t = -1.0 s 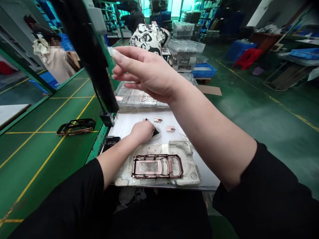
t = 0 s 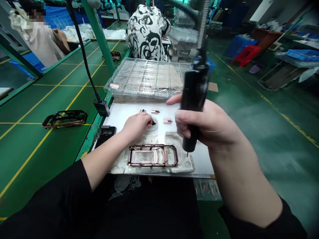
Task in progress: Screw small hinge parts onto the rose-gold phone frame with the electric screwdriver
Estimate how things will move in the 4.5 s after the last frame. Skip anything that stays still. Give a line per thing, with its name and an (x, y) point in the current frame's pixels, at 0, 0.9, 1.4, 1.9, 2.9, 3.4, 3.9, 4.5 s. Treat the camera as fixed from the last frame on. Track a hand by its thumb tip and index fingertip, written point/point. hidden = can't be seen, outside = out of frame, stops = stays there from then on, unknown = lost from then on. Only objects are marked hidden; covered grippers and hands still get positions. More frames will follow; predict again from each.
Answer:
rose-gold phone frame: (153, 156) (153, 156) (153, 156) (157, 154) (158, 154) (159, 151) (161, 150) (156, 152)
black electric screwdriver: (193, 106) (252, 112) (241, 119) (231, 126) (204, 116) (205, 114) (188, 122) (238, 139)
left hand: (150, 124)/(150, 126) (154, 123)/(154, 124) (176, 165)/(176, 166) (163, 153)/(164, 138) (154, 149)/(159, 148) (155, 149)/(160, 146) (158, 150)/(159, 149) (152, 126)/(149, 122)
right hand: (172, 115)/(169, 103) (234, 114)/(225, 105) unknown

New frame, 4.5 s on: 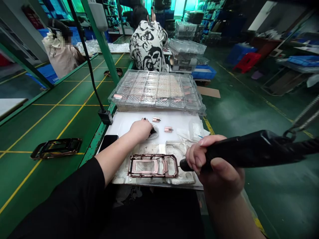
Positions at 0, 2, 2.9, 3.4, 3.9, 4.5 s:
rose-gold phone frame: (153, 166) (144, 160) (148, 162) (147, 160) (147, 161) (150, 166)
black electric screwdriver: (237, 153) hidden (190, 169) (175, 166) (171, 164) (204, 157)
left hand: (153, 135)/(150, 131) (169, 183)/(167, 168) (165, 178)/(159, 183) (166, 179)/(160, 184) (165, 179)/(159, 184) (161, 182)/(158, 178)

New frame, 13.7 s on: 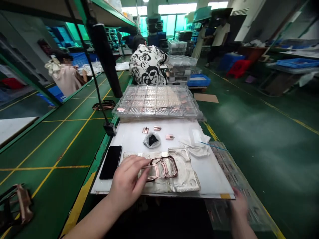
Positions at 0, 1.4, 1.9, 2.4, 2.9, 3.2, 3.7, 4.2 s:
small rose-gold hinge part: hidden (166, 185) (161, 164) (159, 153) (165, 159) (165, 160) (164, 161) (163, 162)
left hand: (147, 168)/(153, 162) (167, 186)/(170, 185) (158, 161)/(160, 164) (157, 153)/(159, 153) (163, 157)/(166, 161) (162, 157)/(163, 162) (161, 156)/(160, 162) (160, 163)/(163, 162)
right hand: (235, 173)/(233, 177) (164, 186)/(159, 188) (166, 173)/(164, 168) (178, 165)/(177, 166) (179, 164)/(177, 165) (177, 166)/(173, 162) (174, 175)/(168, 164) (175, 176)/(168, 165)

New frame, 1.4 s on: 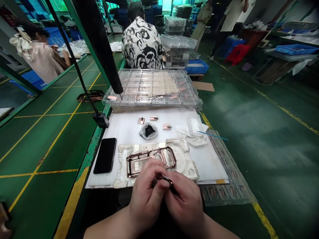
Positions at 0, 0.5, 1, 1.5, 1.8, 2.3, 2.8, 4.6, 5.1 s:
small rose-gold hinge part: (165, 179) (159, 156) (156, 145) (163, 150) (162, 151) (161, 152) (160, 153) hidden hidden
small rose-gold hinge part: (112, 98) (112, 98) (112, 98) (112, 98) (112, 98) (112, 98) (112, 98) hidden (139, 165)
left hand: (168, 182)/(170, 179) (156, 155)/(158, 157) (154, 145)/(156, 145) (160, 148)/(164, 152) (159, 148)/(160, 154) (159, 147)/(157, 154) (158, 154)/(161, 154) (126, 87)/(121, 88) (137, 170)/(129, 164)
right hand: (163, 180)/(158, 183) (164, 165)/(162, 161) (176, 156)/(175, 157) (176, 154)/(174, 156) (174, 156)/(171, 153) (172, 165)/(165, 155) (172, 166)/(165, 156) (170, 165)/(165, 160) (161, 182)/(155, 171)

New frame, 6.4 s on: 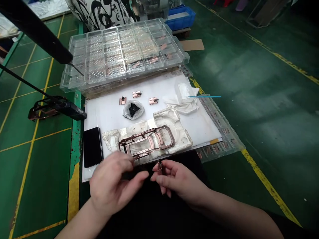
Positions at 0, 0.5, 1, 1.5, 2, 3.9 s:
rose-gold phone frame: (147, 143) (153, 141) (154, 141) (154, 141) (153, 141) (142, 147)
small rose-gold hinge part: (160, 169) (158, 153) (161, 151) (158, 153) (157, 152) hidden
left hand: (146, 170)/(136, 173) (153, 151)/(158, 142) (154, 154)/(163, 146) (153, 156)/(162, 145) (155, 170)/(161, 145) (163, 158)/(162, 161)
right hand: (154, 180)/(153, 172) (152, 156)/(150, 160) (156, 151)/(153, 161) (155, 152)/(152, 162) (154, 150)/(148, 161) unknown

